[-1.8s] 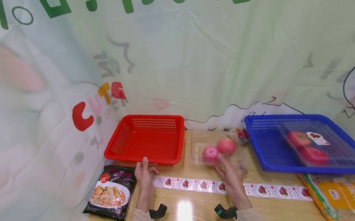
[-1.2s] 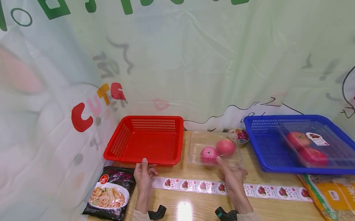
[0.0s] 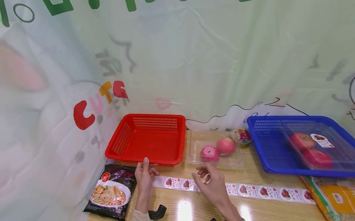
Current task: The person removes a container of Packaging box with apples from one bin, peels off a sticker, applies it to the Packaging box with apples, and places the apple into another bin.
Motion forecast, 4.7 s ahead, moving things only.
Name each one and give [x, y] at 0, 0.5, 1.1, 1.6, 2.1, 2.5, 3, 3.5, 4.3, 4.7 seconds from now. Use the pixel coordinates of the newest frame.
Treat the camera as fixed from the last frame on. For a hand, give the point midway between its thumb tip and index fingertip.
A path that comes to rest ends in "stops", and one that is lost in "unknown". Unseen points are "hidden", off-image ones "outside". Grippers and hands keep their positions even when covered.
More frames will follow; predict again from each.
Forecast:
white sticker with red fruit picture: [172, 182] [172, 182] [172, 185] [172, 183] [174, 181] [175, 180] [176, 178] [177, 176] [177, 173] [183, 174]
left hand: [156, 159] [157, 159] [151, 163] [156, 164] [171, 176] [177, 178] [176, 175] stops
right hand: [205, 171] [183, 182] [183, 186] [183, 184] [184, 181] [186, 177] [184, 174] [181, 175] [187, 176] [189, 173]

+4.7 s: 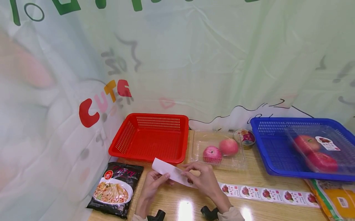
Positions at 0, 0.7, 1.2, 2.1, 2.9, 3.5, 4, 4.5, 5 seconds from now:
white sticker with red fruit picture: [185, 174] [187, 168] [184, 175] [193, 168] [209, 149] [217, 141] stops
left hand: [178, 174] [169, 179] [185, 173] [195, 170] [210, 150] [217, 142] stops
right hand: [191, 172] [197, 168] [194, 175] [207, 168] [225, 151] [233, 143] stops

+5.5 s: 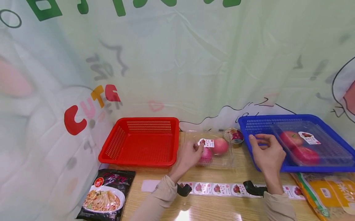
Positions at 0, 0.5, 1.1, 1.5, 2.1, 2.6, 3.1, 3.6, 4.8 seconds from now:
clear plastic box with two pink apples: [209, 149] [209, 149] [209, 149] [209, 148] [208, 148] [223, 143] [256, 136] [272, 138] [276, 139]
white sticker with red fruit picture: [206, 143] [206, 143] [206, 143] [206, 143] [208, 141] [221, 133] [252, 127] [270, 128] [274, 133]
left hand: [209, 149] [216, 171] [209, 160] [212, 158] [211, 153] [222, 144] [244, 134] [260, 133] [260, 137]
right hand: [262, 135] [324, 159] [305, 166] [305, 166] [306, 167] [309, 168] stops

